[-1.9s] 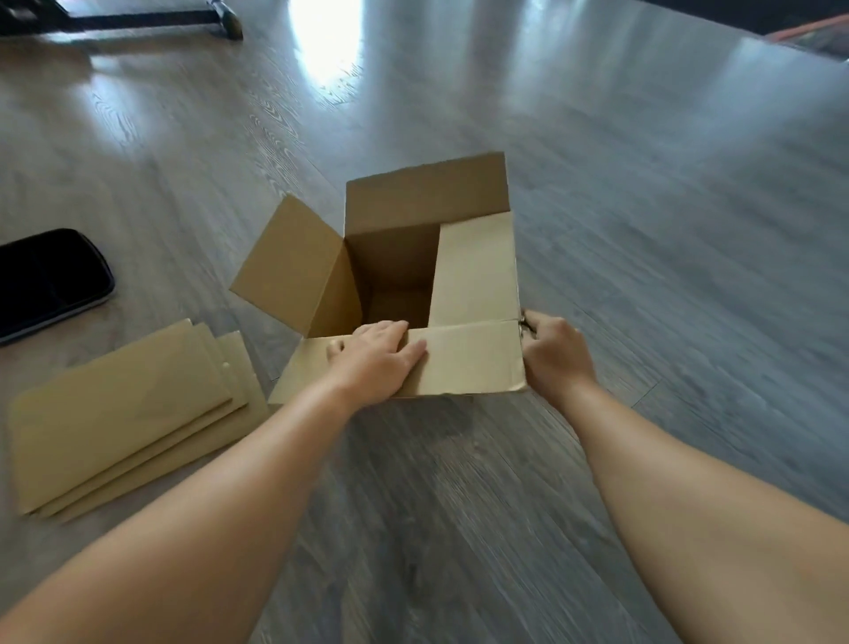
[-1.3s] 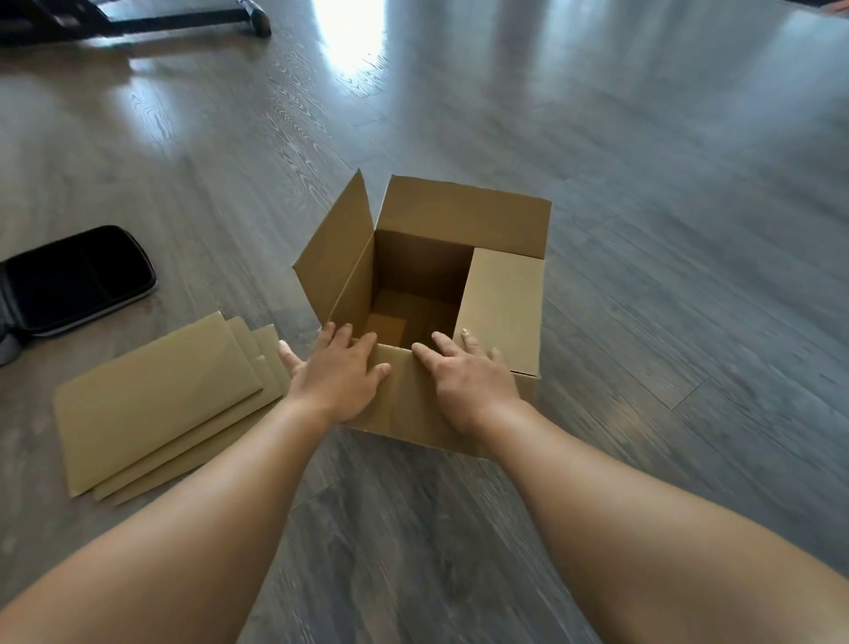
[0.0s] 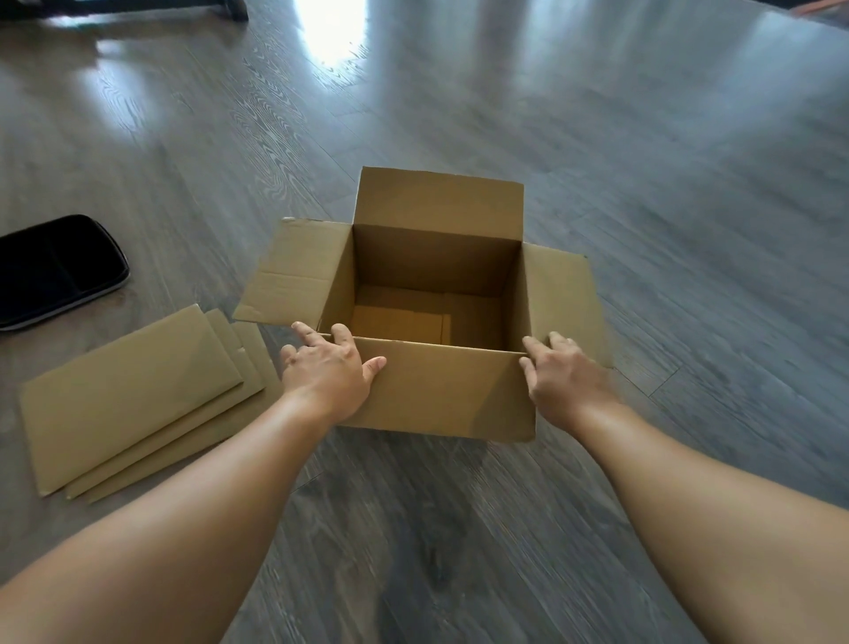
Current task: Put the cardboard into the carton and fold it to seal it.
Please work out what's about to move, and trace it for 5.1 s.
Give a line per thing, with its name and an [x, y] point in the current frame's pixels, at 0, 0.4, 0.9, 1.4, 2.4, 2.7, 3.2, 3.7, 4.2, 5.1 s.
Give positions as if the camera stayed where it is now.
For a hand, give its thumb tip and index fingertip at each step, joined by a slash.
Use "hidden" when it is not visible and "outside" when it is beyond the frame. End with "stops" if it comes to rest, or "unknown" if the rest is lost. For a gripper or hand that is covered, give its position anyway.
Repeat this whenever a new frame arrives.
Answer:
brown cardboard carton: [431, 308] [442, 305] stops
stack of flat cardboard sheets: [139, 401] [139, 401] [139, 401] [140, 395] [196, 398] [164, 393] [69, 303] [383, 239] [453, 280] [439, 312]
left hand: [382, 356]/[336, 330] [377, 364]/[356, 336] [245, 384]/[236, 387] [80, 468]/[70, 459] [119, 470]/[104, 474] [57, 487]/[54, 485] outside [275, 305]/[277, 297] [356, 331]/[360, 327] [341, 337]/[339, 339]
right hand: [522, 358]/[529, 338] [514, 355]/[528, 340] [306, 381]/[301, 357] [240, 424]/[249, 401] [269, 419]/[281, 419] [242, 406]/[254, 411] [182, 330]/[207, 338] [455, 296]/[465, 301] [515, 325]/[531, 333] [501, 328]/[504, 349]

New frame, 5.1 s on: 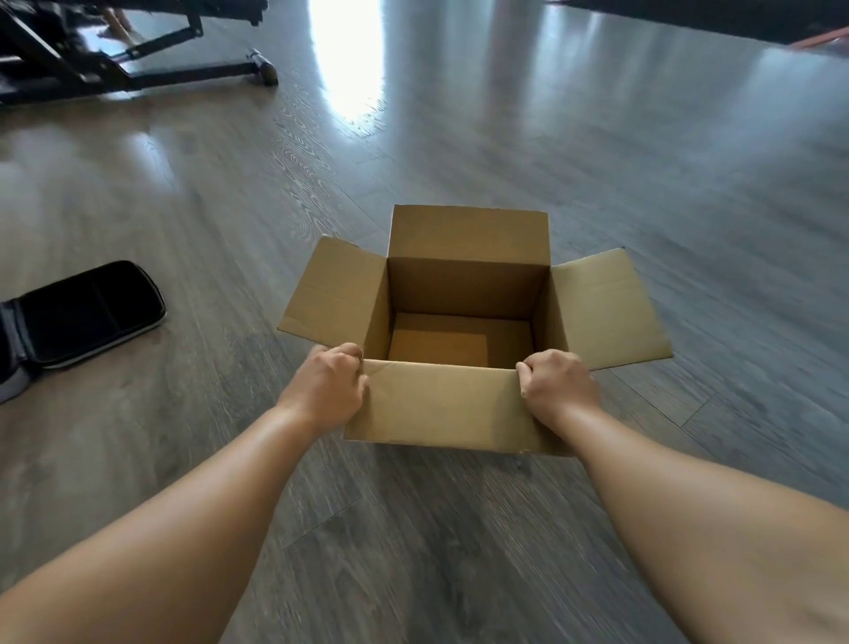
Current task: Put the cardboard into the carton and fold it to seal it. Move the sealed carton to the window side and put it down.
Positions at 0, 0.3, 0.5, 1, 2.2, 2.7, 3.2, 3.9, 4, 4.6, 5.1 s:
brown cardboard carton: [462, 332] [461, 332] [465, 331] [467, 332] [439, 345] [437, 363] [442, 381] [443, 386] [443, 392] [438, 393] [386, 372]
left hand: [364, 369]/[361, 370] [362, 367]/[348, 377] [362, 375]/[348, 372] [357, 370]/[388, 352] [335, 359]/[319, 389] [348, 370]/[337, 383] [357, 370]/[341, 383] [360, 370]/[345, 377] [361, 372]/[341, 384] [356, 371]/[345, 346] [282, 359]/[269, 345]
right hand: [521, 358]/[525, 378] [524, 371]/[535, 375] [551, 377]/[575, 393] [549, 369]/[550, 357] [535, 361]/[556, 332] [528, 371]/[539, 389] [518, 333]/[530, 333] [525, 327]/[529, 304] [527, 332]/[533, 315] [495, 386]/[519, 359] [427, 342]/[447, 321]

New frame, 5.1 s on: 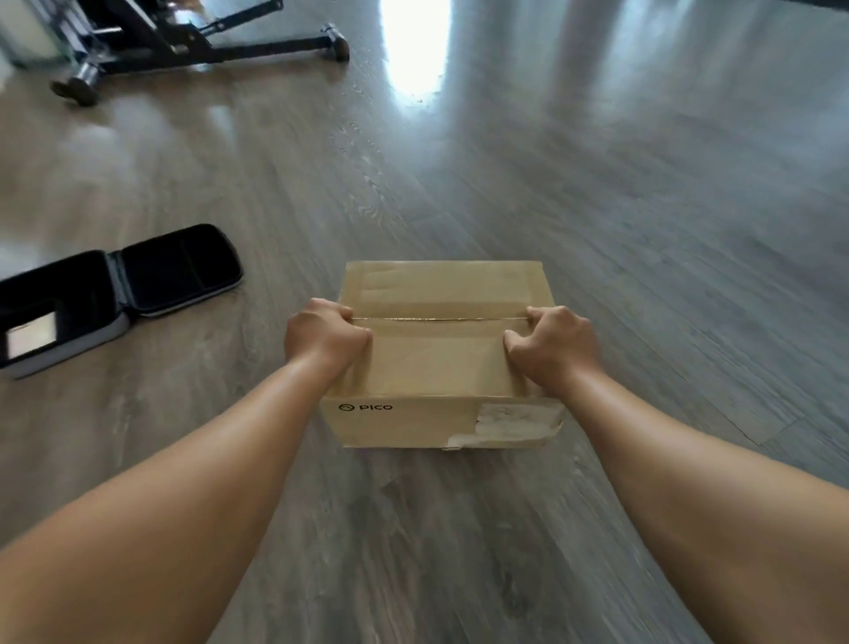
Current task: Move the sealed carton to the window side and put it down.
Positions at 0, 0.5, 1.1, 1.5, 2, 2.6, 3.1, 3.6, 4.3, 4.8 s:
left hand: [358, 328]/[345, 313] outside unknown
right hand: [501, 326]/[520, 307] [76, 118]/[184, 95] unknown

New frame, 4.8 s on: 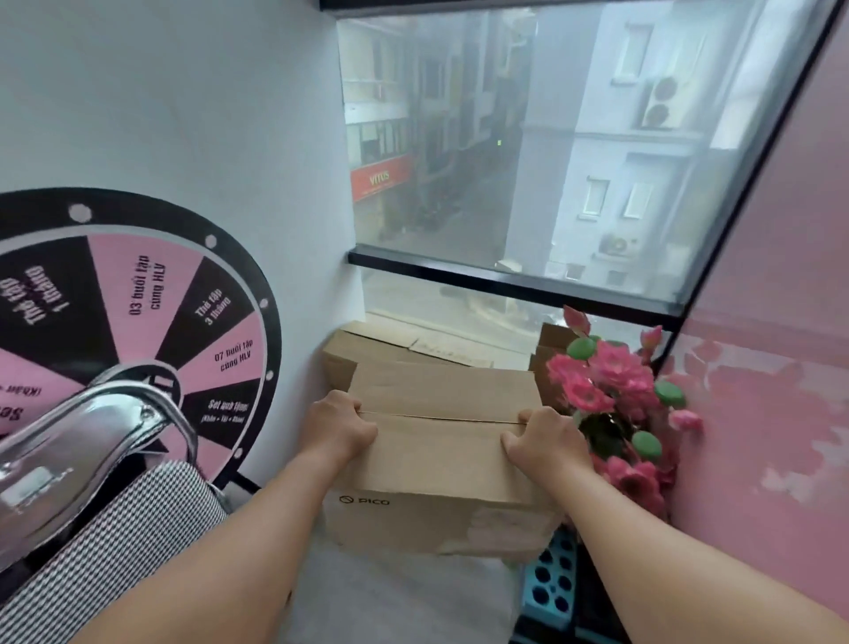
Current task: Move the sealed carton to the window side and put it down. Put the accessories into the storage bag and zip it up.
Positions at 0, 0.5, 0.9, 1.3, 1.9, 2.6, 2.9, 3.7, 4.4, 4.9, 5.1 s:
brown cardboard carton: [442, 455] [392, 294] [385, 263] [377, 266] [365, 281] [366, 270] [366, 270] hidden hidden hidden hidden
left hand: [362, 420]/[357, 416] [350, 307]/[345, 298] [351, 282]/[351, 277] [348, 286]/[348, 281] [337, 301]/[338, 300] [403, 280]/[400, 285] [460, 272]/[461, 277] [642, 420]/[650, 433] outside unknown
right hand: [501, 427]/[508, 424] [442, 314]/[447, 316] [422, 288]/[424, 291] [411, 298]/[410, 302] [400, 316]/[399, 319] [429, 281]/[441, 292] [482, 278]/[487, 296] [649, 500]/[673, 562] outside unknown

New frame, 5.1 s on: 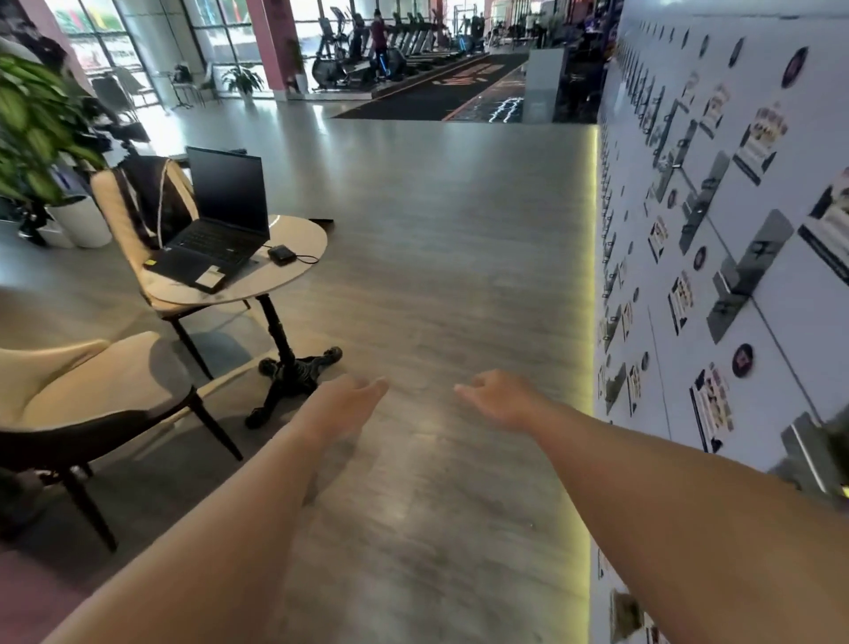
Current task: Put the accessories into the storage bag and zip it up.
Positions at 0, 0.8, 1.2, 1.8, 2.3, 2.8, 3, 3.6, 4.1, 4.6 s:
left hand: [386, 373]/[372, 408] [406, 216]/[399, 236] [401, 177]/[395, 195] [372, 143]/[365, 157] [360, 129]/[355, 142] [340, 121]/[338, 131] [332, 119]/[331, 130] [315, 116]/[313, 126] [292, 132]/[295, 140] [288, 159]/[295, 161]
right hand: [454, 385]/[472, 409] [438, 221]/[448, 232] [430, 174]/[437, 187] [394, 141]/[400, 152] [377, 127]/[382, 137] [356, 119]/[360, 128] [348, 116]/[351, 124] [325, 111]/[327, 119] [297, 126]/[300, 132] [287, 154]/[289, 160]

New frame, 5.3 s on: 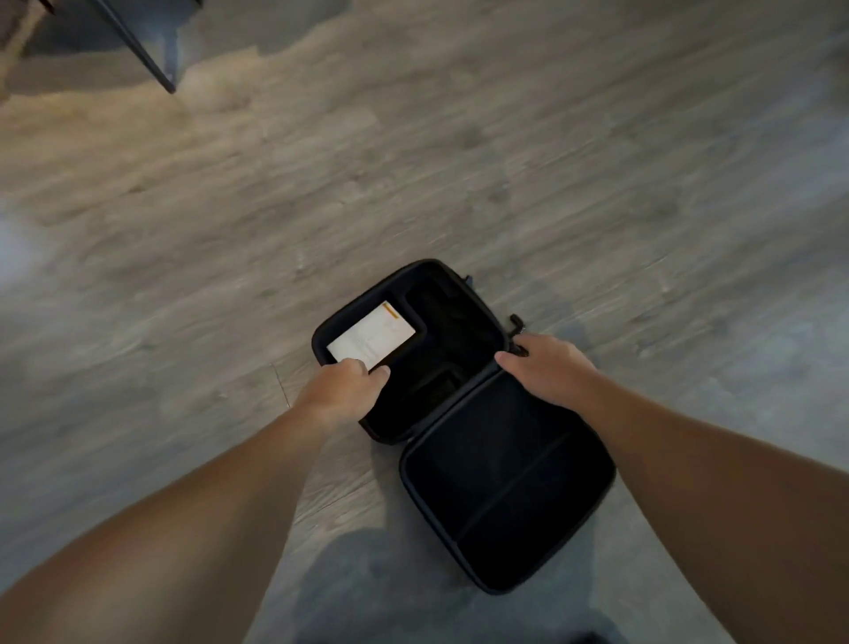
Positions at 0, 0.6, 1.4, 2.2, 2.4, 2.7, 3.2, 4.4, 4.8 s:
black zippered storage case: [458, 414] [418, 429] [393, 417] stops
small black bullet-shaped attachment: hidden [518, 361] hidden [485, 361] [443, 350] [377, 366] [366, 368] hidden hidden
black fork-shaped attachment: [515, 328] [515, 328] [515, 328] [515, 328] [515, 328] [515, 328] [504, 335] [410, 343] [400, 353]
left hand: [384, 366]/[364, 394] [326, 392]/[317, 404] [391, 363]/[386, 377] [455, 358]/[464, 353] [433, 351]/[444, 351] [363, 368]/[365, 367] [465, 326]/[458, 333] [391, 361]/[392, 360] [422, 382]/[414, 384]
right hand: [494, 352]/[511, 343] [459, 377]/[467, 381] [518, 353]/[516, 349] [490, 363]/[490, 366] [445, 356]/[444, 348] [395, 365]/[392, 350] [515, 342]/[520, 344] [443, 340]/[440, 331] [442, 352]/[436, 336]

